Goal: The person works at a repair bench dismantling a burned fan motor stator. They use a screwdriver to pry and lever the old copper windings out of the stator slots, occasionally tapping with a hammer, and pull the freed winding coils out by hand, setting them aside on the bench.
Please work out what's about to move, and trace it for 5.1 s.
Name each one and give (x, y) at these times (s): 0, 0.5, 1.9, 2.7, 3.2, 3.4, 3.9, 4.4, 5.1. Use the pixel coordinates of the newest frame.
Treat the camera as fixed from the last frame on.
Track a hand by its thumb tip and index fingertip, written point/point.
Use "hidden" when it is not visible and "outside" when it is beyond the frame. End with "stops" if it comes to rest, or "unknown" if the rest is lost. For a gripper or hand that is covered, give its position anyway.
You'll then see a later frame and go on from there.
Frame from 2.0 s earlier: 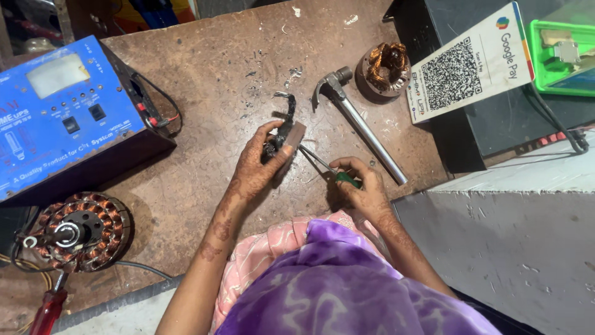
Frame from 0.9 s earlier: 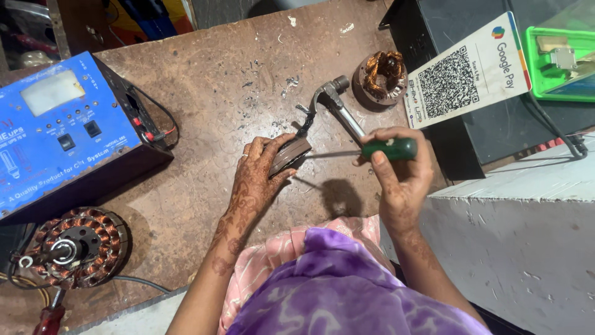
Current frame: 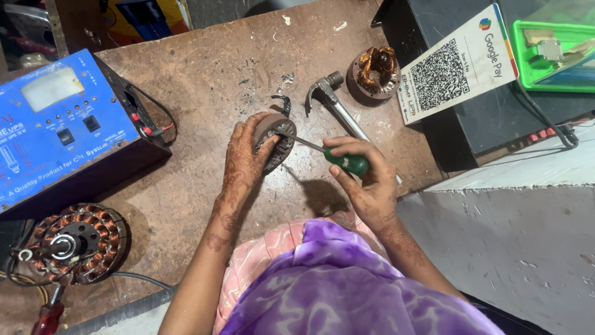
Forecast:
burned motor stator ring with white slots: (276, 143) (277, 156) (274, 156) (264, 145) stops
green-handled screwdriver: (325, 151) (338, 143) (313, 139) (241, 89) (243, 87) (251, 101) (256, 96) (253, 89) (260, 91)
steel claw hammer: (349, 122) (349, 122) (349, 122) (349, 122) (349, 122) (328, 109) (353, 119) (330, 68) outside
left hand: (279, 140)/(268, 115) (278, 145)/(269, 126) (286, 149)/(285, 123) (255, 117)/(252, 109) (255, 113)/(256, 111) (258, 118)/(257, 108) (257, 118)/(258, 105) (257, 116)/(258, 100) (258, 112)/(261, 99)
right hand: (330, 167)/(336, 151) (347, 151)/(355, 139) (320, 147)/(322, 137) (233, 86)/(230, 72) (224, 82)/(223, 53) (310, 86)/(321, 74) (332, 100)/(332, 104) (331, 74)/(324, 83) outside/(387, 7)

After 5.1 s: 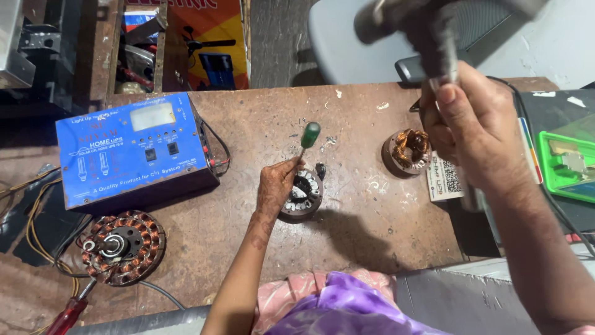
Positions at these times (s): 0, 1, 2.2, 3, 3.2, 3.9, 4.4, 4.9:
steel claw hammer: (444, 74) (374, 136) (450, 50) (431, 77) (375, 135) (379, 108) (431, 100) (443, 71)
right hand: (448, 98)/(431, 113) (358, 124)/(371, 149) (428, 51)/(419, 76) (420, 74)/(415, 104) (366, 135)/(375, 154) (379, 111)/(380, 131) (430, 91)/(422, 117) (428, 57)/(421, 96)

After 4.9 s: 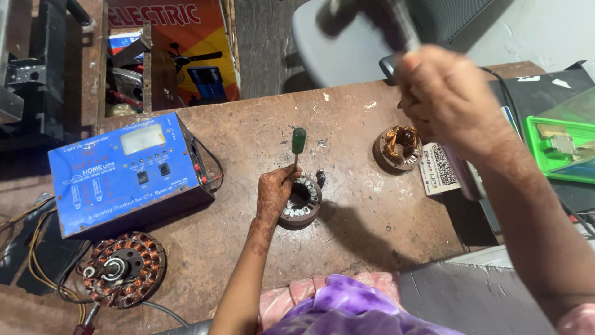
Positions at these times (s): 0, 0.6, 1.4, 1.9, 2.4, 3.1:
burned motor stator ring with white slots: (299, 201) (299, 201) (298, 206) (293, 200) (298, 205) (284, 210)
green-handled screwdriver: (297, 154) (297, 154) (291, 162) (332, 217) (335, 225) (330, 233)
steel claw hammer: (420, 74) (363, 135) (363, 209) (356, 197) stops
left hand: (295, 172)/(299, 166) (297, 172)/(300, 166) (288, 201)/(287, 179) (281, 196)/(289, 170) (293, 204)/(295, 185) (279, 208)/(282, 187)
right hand: (404, 61)/(402, 99) (353, 116)/(361, 142) (347, 188)/(354, 187) (333, 234)/(330, 208) (339, 231)/(340, 229) (320, 237)/(332, 238)

